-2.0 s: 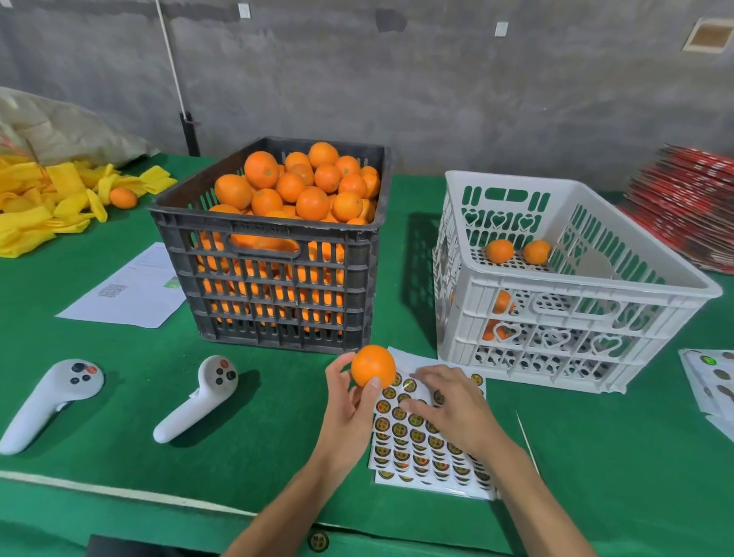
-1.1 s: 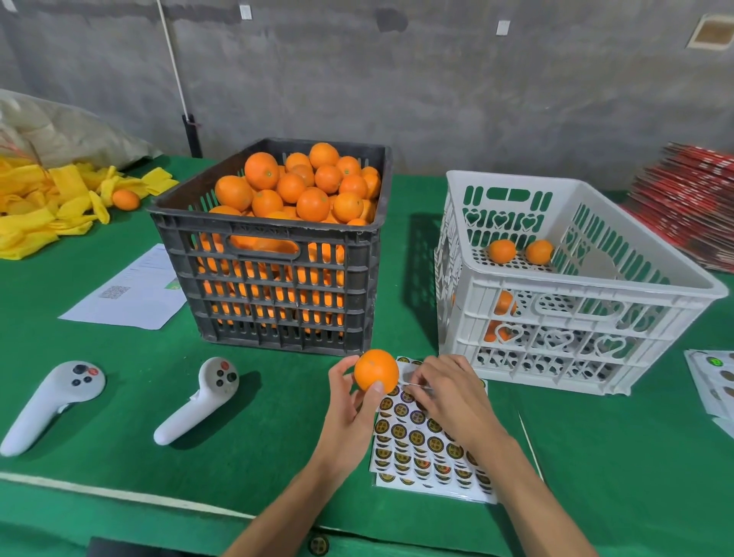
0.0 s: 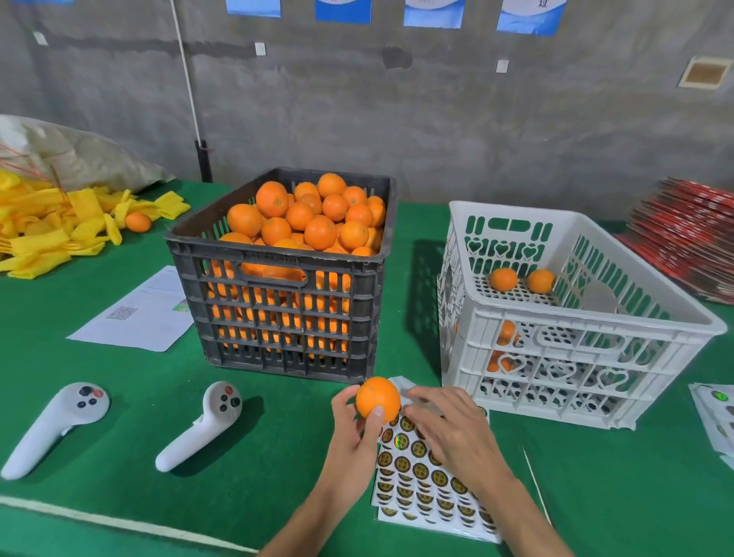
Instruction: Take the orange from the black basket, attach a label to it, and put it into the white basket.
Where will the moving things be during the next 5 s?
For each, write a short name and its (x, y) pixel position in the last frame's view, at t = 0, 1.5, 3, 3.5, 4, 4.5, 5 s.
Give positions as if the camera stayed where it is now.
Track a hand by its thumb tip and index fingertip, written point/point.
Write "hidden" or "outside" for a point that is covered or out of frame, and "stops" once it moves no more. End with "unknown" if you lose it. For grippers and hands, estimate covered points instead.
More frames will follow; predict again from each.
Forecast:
orange: (377, 400) (412, 293) hidden (595, 375) (595, 375) hidden hidden
orange: hidden hidden (351, 235) (403, 214) (366, 389) (369, 396) (374, 379)
sheet of round stickers: (417, 434) (422, 419) (422, 419) (422, 419) (425, 431) (423, 428) (424, 400)
left hand: (380, 408)/(366, 388) (442, 281)/(409, 272) (359, 246)/(350, 224) (409, 218)/(400, 201) (366, 384)/(374, 385) (368, 391)/(372, 393) (370, 371)/(372, 366)
right hand: (414, 420)/(407, 408) (451, 297)/(439, 273) (463, 230)/(482, 194) (456, 270)/(441, 244) (395, 404)/(406, 397) (396, 430)/(394, 415) (401, 367)/(386, 358)

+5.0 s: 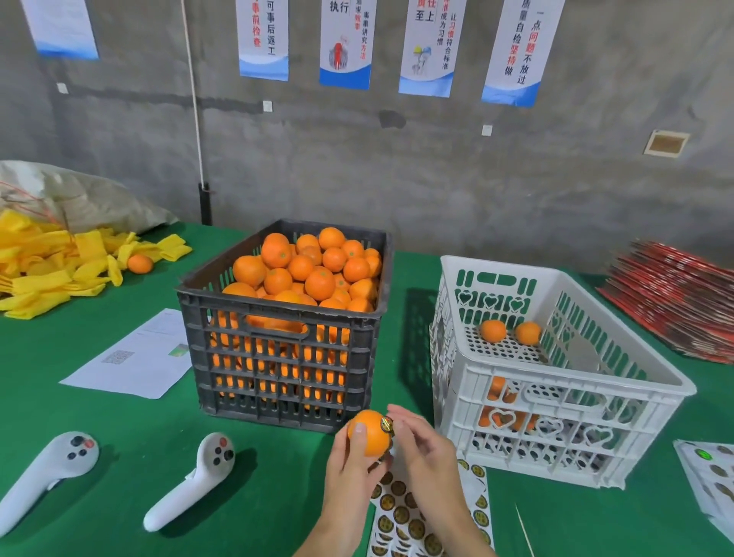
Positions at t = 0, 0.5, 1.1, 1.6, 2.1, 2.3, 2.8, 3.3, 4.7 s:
orange: (369, 433) (392, 349) (447, 270) hidden hidden hidden hidden hidden hidden
orange: hidden hidden hidden (323, 286) (353, 253) (368, 285) (362, 438) (364, 445) (388, 361)
sheet of round stickers: (413, 494) (413, 494) (413, 494) (413, 494) (413, 494) (413, 494) (420, 491) (417, 483) (419, 480)
left hand: (365, 424)/(367, 418) (416, 345)/(400, 335) (451, 269)/(452, 256) (321, 294)/(336, 270) (370, 260)/(348, 238) (379, 296)/(362, 262) (357, 434)/(356, 439) (358, 443)/(366, 445) (407, 355)/(408, 349)
right hand: (396, 421)/(382, 413) (411, 362)/(410, 336) (459, 266)/(460, 245) (482, 306)/(477, 283) (462, 307)/(452, 282) (432, 328)/(424, 299) (387, 446)/(394, 436) (382, 466)/(384, 456) (407, 363)/(398, 345)

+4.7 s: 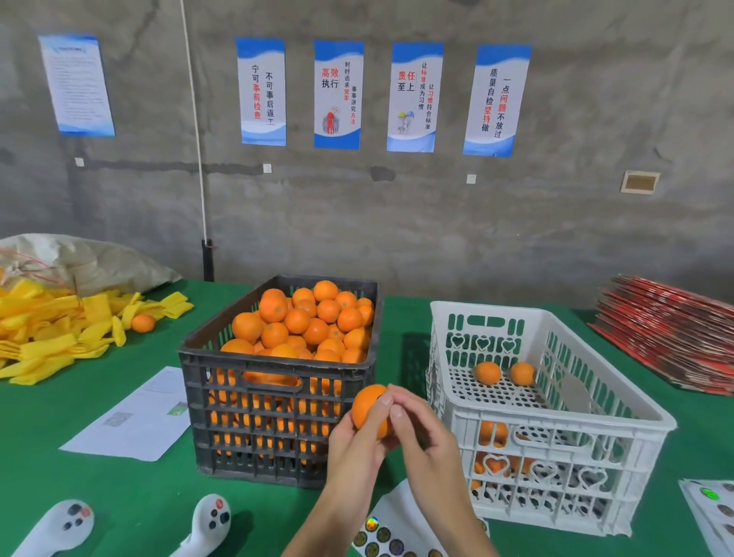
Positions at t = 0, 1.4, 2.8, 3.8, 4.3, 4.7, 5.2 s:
orange: (273, 307) (272, 296) (400, 525) (397, 531) stops
sheet of round stickers: (407, 531) hidden (413, 556) (414, 549) stops
left hand: (391, 403)/(394, 397) (285, 305)/(274, 286) (421, 539)/(403, 493) (416, 540)/(397, 500) stops
right hand: (392, 412)/(383, 394) (446, 324)/(440, 310) outside/(430, 537) outside/(431, 551) outside/(433, 541) (424, 555)/(426, 544) outside

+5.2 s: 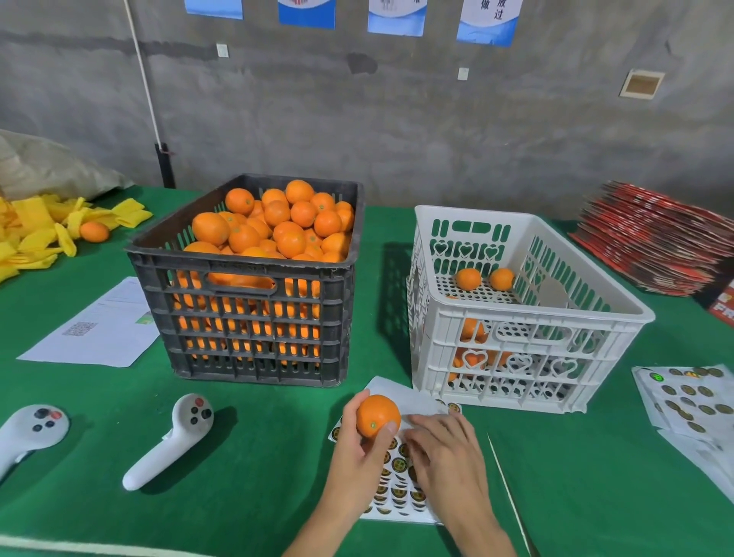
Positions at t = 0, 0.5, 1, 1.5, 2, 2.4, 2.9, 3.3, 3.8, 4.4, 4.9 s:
orange: (377, 417) (381, 399) (397, 336) (460, 252) hidden hidden hidden hidden hidden hidden hidden
orange: hidden hidden hidden hidden hidden (251, 255) (313, 209) (392, 307) (402, 409) (396, 405) (388, 403)
sheet of round stickers: (392, 430) (386, 385) (386, 385) (386, 385) (386, 385) (386, 385) (386, 385) (386, 385) (395, 433) (396, 428) (397, 426)
round sticker label: hidden (404, 394) (411, 335) (452, 257) hidden hidden hidden hidden hidden hidden hidden
left hand: (395, 422)/(375, 391) (391, 393)/(377, 375) (418, 335)/(396, 313) (448, 240)/(440, 221) (329, 222)/(332, 207) (273, 269)/(269, 243) (333, 222)/(320, 178) (414, 328)/(401, 277) (420, 418)/(404, 386) (411, 416)/(396, 385) (404, 408)/(389, 383)
right hand: (407, 447)/(402, 439) (419, 389)/(402, 381) (424, 343)/(422, 319) (453, 255)/(471, 231) (422, 232)/(425, 216) (319, 226)/(322, 210) (342, 223)/(341, 210) (423, 307)/(416, 304) (419, 447)/(425, 423) (418, 443)/(420, 428) (419, 427)/(414, 427)

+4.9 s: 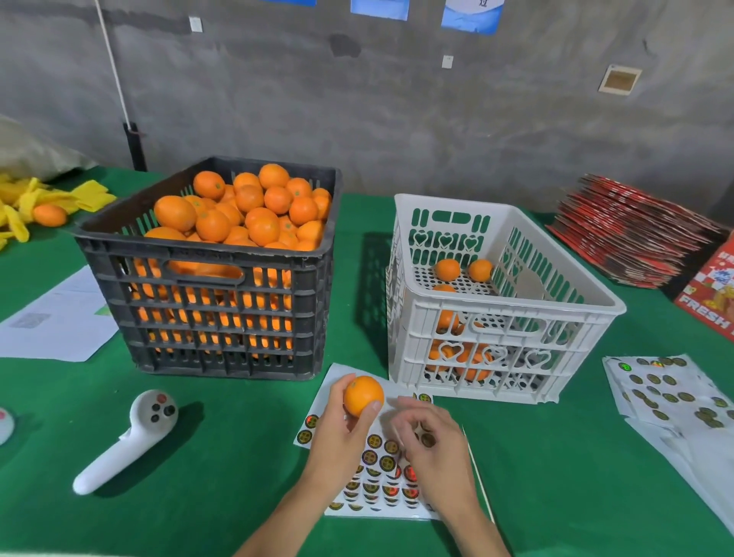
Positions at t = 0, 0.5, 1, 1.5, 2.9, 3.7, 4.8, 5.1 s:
orange: (362, 396) (361, 359) (340, 283) (445, 236) hidden hidden hidden hidden
orange: hidden hidden hidden hidden (245, 187) (284, 395) (278, 404) (284, 404)
sheet of round stickers: (367, 423) (342, 422) (342, 422) (342, 422) (342, 422) (352, 420) (355, 414) (359, 415)
left hand: (378, 401)/(363, 376) (374, 345)/(369, 344) (354, 279)/(356, 275) (314, 233)/(321, 226) (261, 196)/(244, 157) (279, 385)/(284, 388) (270, 402)/(278, 392) (275, 402)/(281, 391)
right hand: (393, 420)/(387, 420) (391, 354)/(378, 342) (347, 277)/(351, 251) (441, 221)/(438, 208) (277, 198)/(268, 180) (305, 415)/(317, 404) (316, 433)/(315, 420) (319, 452)/(319, 428)

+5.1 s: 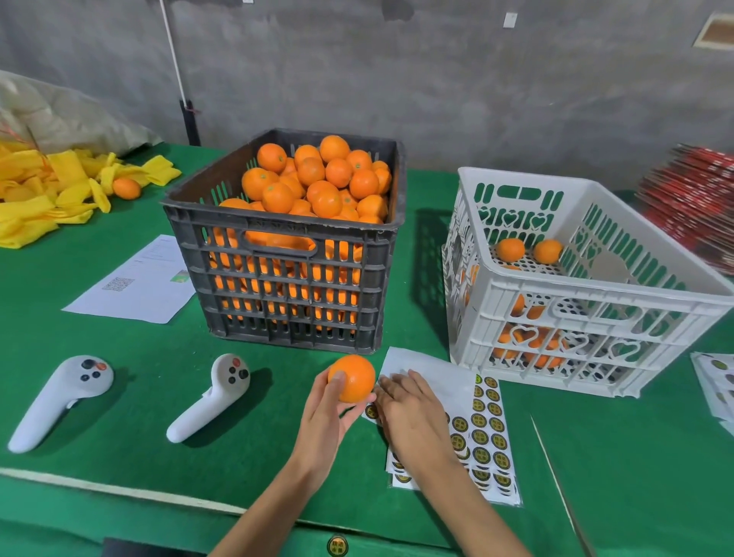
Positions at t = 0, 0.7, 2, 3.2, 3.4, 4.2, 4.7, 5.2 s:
orange: (351, 378) (343, 377) (364, 378) (556, 223) (560, 222) hidden hidden hidden
round sticker label: hidden hidden (389, 366) (565, 217) (567, 216) hidden hidden hidden
left hand: (344, 375)/(347, 365) (335, 370)/(340, 366) (361, 371)/(362, 359) (579, 210)/(549, 213) (577, 211)/(554, 209) (294, 221)/(284, 207) (243, 210)/(228, 181) (248, 217)/(242, 191)
right hand: (382, 426)/(382, 404) (378, 415)/(380, 404) (404, 355)/(385, 358) (590, 205)/(584, 192) (587, 210)/(586, 193) (381, 171)/(370, 165) (364, 174)/(356, 168) (385, 179)/(376, 172)

